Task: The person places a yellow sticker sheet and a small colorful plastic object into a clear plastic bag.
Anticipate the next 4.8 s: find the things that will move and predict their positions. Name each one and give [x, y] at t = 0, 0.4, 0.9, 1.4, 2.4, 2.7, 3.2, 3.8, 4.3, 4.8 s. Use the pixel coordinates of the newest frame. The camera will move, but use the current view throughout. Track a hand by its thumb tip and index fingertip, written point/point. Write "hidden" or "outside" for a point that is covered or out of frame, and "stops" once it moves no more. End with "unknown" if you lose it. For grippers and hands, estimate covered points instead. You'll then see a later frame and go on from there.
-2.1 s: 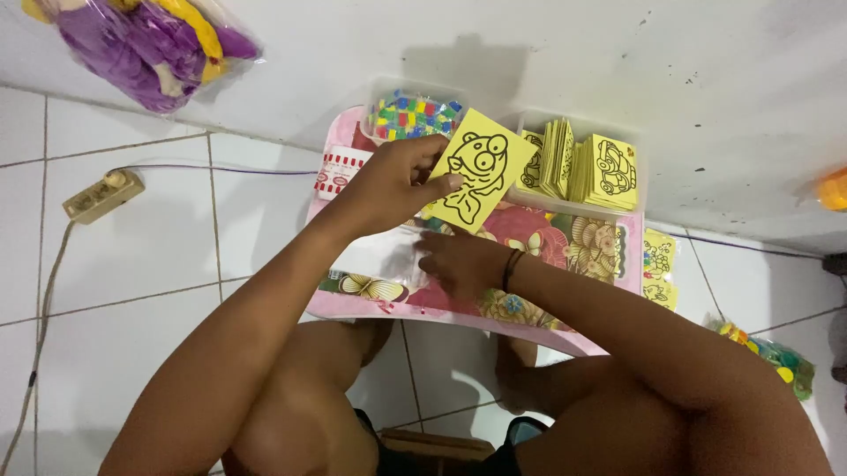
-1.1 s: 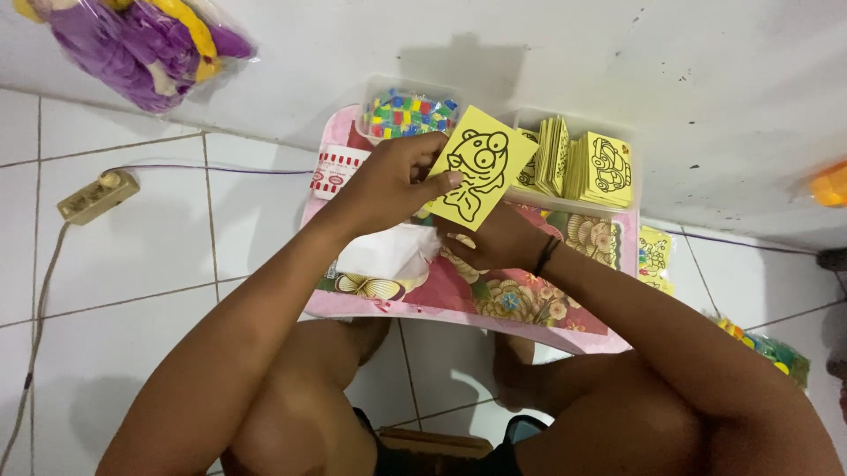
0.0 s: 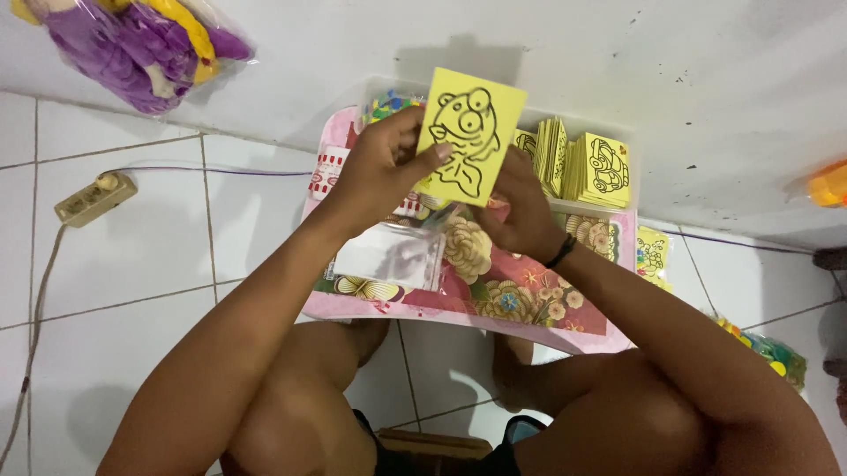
yellow fish sticker sheet: [466, 136] [468, 116] [515, 201] [535, 239] [564, 179] [623, 133] [597, 158] [563, 175] [558, 173] [621, 134]
clear plastic bag: [437, 212] [449, 197] [517, 162] [529, 182] [485, 190] [504, 166] [513, 181] [526, 182] [531, 195] [503, 179]
left hand: [446, 148]/[453, 129] [447, 129]/[451, 107] [509, 201]/[506, 188] [528, 229]/[521, 223] [501, 143]/[504, 183] [500, 182]/[511, 132] [502, 196]/[517, 118] [522, 202]/[528, 97] [529, 186]/[526, 105] [512, 185]/[501, 104]
right hand: [468, 202]/[465, 200] [500, 209]/[494, 202] [569, 181]/[554, 119] [581, 177]/[572, 119] [599, 164]/[607, 171] [673, 130]/[682, 147] [634, 161]/[620, 137] [573, 169]/[573, 163] [557, 195]/[574, 179] [627, 138]/[628, 119]

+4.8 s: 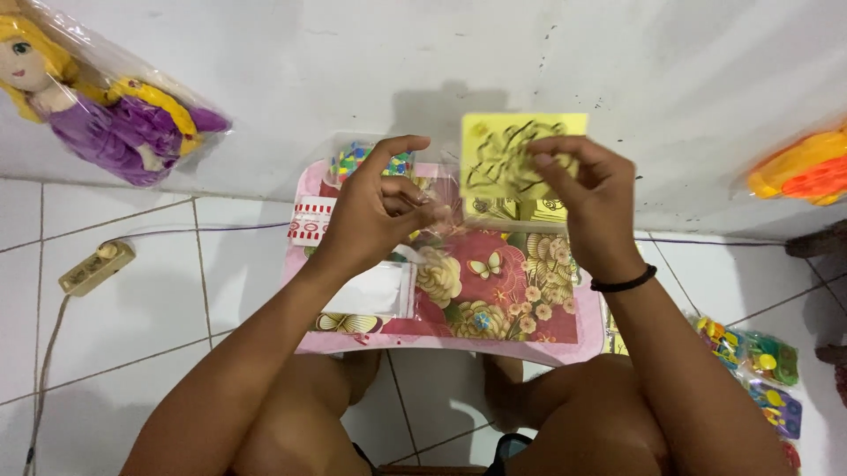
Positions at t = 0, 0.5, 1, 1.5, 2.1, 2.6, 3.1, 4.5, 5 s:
yellow fish sticker sheet: [523, 156] [526, 165] [515, 188] [498, 204] [468, 229] [447, 243] [457, 238] [442, 246] [450, 211]
clear plastic bag: [439, 206] [442, 200] [435, 207] [439, 223] [452, 235] [457, 238] [475, 231] [466, 228] [460, 183]
left hand: [440, 211]/[423, 144] [442, 215]/[435, 153] [429, 206]/[437, 162] [440, 217]/[451, 180] [443, 224]/[458, 179] [441, 227]/[457, 183] [436, 243]/[450, 214] [439, 232]/[445, 209] [439, 201]/[430, 183]
right hand: [528, 159]/[526, 144] [544, 169]/[543, 144] [543, 190]/[540, 126] [529, 205]/[519, 140] [502, 207]/[476, 167] [487, 237]/[476, 214] [483, 236]/[502, 226] [515, 172]/[495, 182] [462, 227]/[483, 257]

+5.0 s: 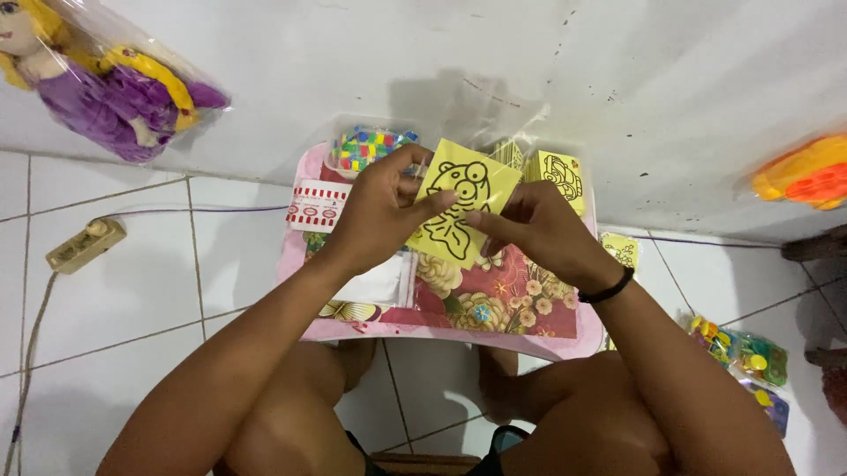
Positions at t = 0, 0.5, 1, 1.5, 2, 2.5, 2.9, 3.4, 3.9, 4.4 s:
yellow fish sticker sheet: [461, 202] [468, 198] [471, 213] [469, 220] [465, 217] [464, 203] [469, 204] [464, 237] [446, 241] [410, 227]
clear plastic bag: [472, 175] [468, 168] [469, 183] [469, 192] [468, 186] [465, 183] [470, 185] [469, 210] [465, 220] [431, 205]
left hand: [452, 192]/[442, 173] [446, 202]/[444, 168] [439, 176]/[427, 129] [438, 184]/[427, 129] [433, 176]/[419, 120] [437, 182]/[440, 144] [438, 187]/[444, 165] [442, 192]/[432, 135] [433, 227]/[441, 221] [413, 220]/[406, 211]
right hand: [473, 220]/[491, 251] [473, 209]/[509, 238] [482, 228]/[508, 238] [515, 180]/[515, 168] [525, 170]/[547, 132] [503, 188]/[500, 166] [505, 184]/[503, 167] [501, 193]/[526, 119] [498, 189]/[516, 130] [491, 166]/[490, 166]

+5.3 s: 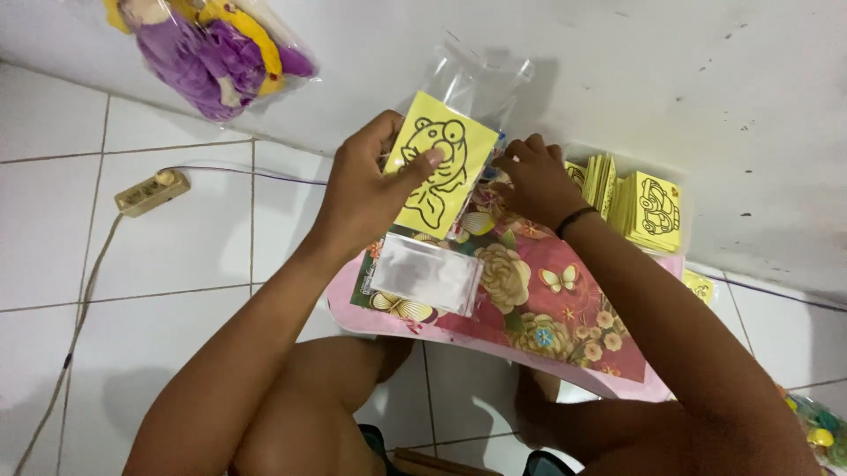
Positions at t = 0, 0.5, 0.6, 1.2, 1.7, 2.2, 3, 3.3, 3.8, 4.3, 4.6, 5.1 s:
yellow fish sticker sheet: [438, 164] [450, 175] [455, 179] [506, 237] [512, 253] [508, 259] [509, 246] [525, 272] [498, 272] [498, 279] [508, 283] [518, 276]
clear plastic bag: [454, 138] [467, 150] [474, 153] [538, 221] [546, 241] [541, 249] [528, 224] [540, 241] [518, 249] [519, 258] [525, 260] [534, 251]
small multicolored plastic strip: hidden [505, 134] [522, 124] [646, 151] [636, 189] [627, 212] [639, 212] [569, 248] [555, 254] [558, 263] [567, 259] [574, 249]
left hand: [437, 154]/[426, 152] [446, 165]/[436, 165] [458, 176]/[440, 172] [514, 236]/[498, 222] [521, 256]/[519, 233] [511, 257]/[517, 238] [513, 227]/[532, 224] [560, 261]/[555, 250] [522, 253]/[521, 254] [521, 264]/[508, 271] [532, 258]/[525, 268] [531, 251]/[534, 253]
right hand: [501, 187]/[498, 166] [516, 131]/[513, 125] [543, 128]/[544, 118] [658, 159]/[662, 114] [657, 199]/[659, 160] [650, 220]/[647, 181] [649, 227]/[659, 217] [571, 274]/[584, 260] [583, 256]/[589, 251] [560, 270]/[552, 262] [572, 267]/[562, 255] [576, 255]/[575, 243]

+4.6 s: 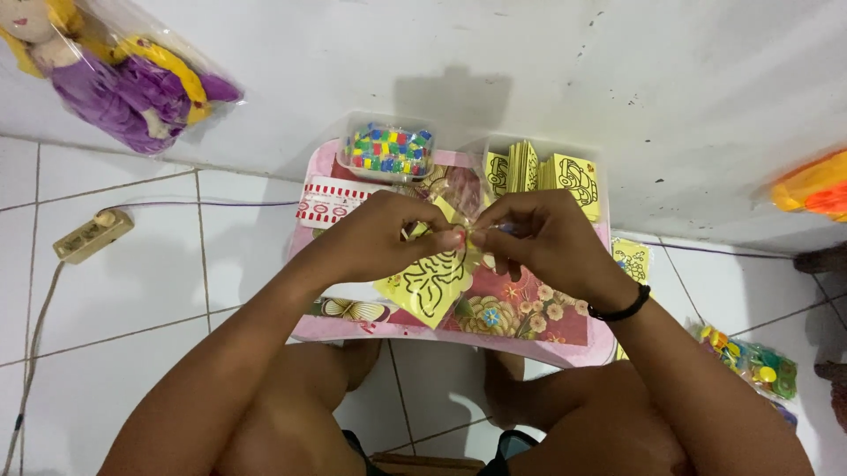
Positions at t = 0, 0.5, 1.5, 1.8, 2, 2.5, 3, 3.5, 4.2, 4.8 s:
yellow fish sticker sheet: [429, 264] [438, 257] [429, 261] [436, 266] [439, 266] [430, 262] [433, 270] [434, 269] [432, 278] [427, 282]
clear plastic bag: [441, 241] [449, 232] [445, 238] [451, 243] [453, 244] [446, 240] [445, 244] [460, 247] [457, 259] [454, 265]
small multicolored plastic strip: [479, 234] [483, 224] [474, 236] [470, 240] [470, 235] [486, 225] [484, 238] [539, 175] [513, 219] [485, 244]
left hand: [444, 238]/[444, 248] [444, 232]/[451, 234] [446, 235]/[445, 243] [461, 243]/[450, 254] [453, 234]/[451, 251] [441, 233]/[447, 236] [458, 241]/[455, 245] [445, 264]/[450, 261] [445, 266]/[450, 275] [451, 274]/[473, 196]
right hand: [487, 241]/[476, 232] [486, 229]/[485, 219] [491, 236]/[478, 229] [484, 246]/[473, 235] [487, 243]/[478, 232] [512, 226]/[501, 219] [509, 238]/[499, 230] [559, 177]/[558, 174] [533, 213]/[527, 210] [505, 237]/[497, 227]

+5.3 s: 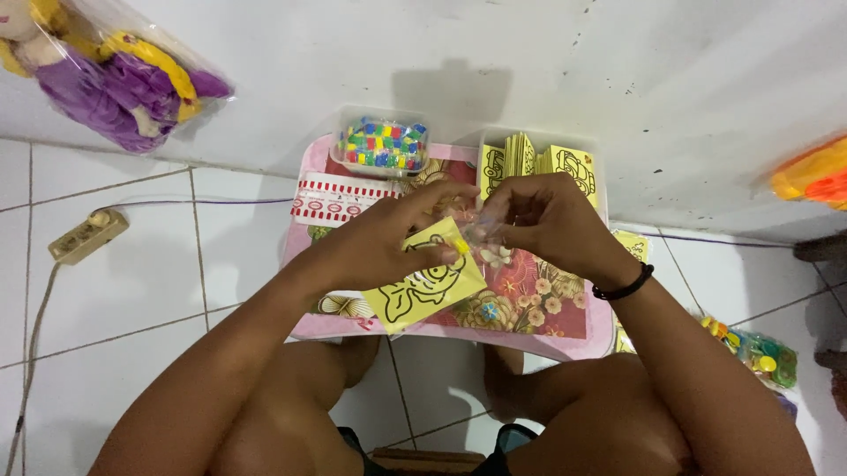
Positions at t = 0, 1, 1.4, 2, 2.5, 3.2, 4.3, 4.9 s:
yellow fish sticker sheet: [422, 275] [414, 275] [417, 275] [424, 270] [459, 223] [466, 216] [461, 238] [443, 201]
clear plastic bag: [449, 259] [442, 260] [446, 262] [455, 258] [491, 222] [496, 220] [491, 235] [470, 188]
small multicolored plastic strip: [467, 242] [466, 242] [468, 240] [461, 246] [476, 207] [459, 198] [447, 218] [422, 191]
left hand: [452, 254]/[472, 193] [440, 261]/[468, 189] [448, 232]/[459, 190] [431, 256]/[454, 180] [450, 223]/[425, 131] [445, 209]/[432, 130] [437, 225]/[439, 171] [419, 199]/[425, 185]
right hand: [483, 235]/[484, 224] [473, 250]/[460, 239] [471, 248]/[465, 244] [472, 252]/[466, 240] [488, 216]/[491, 208] [488, 194]/[495, 193] [480, 221]/[476, 209] [517, 155]/[511, 161]

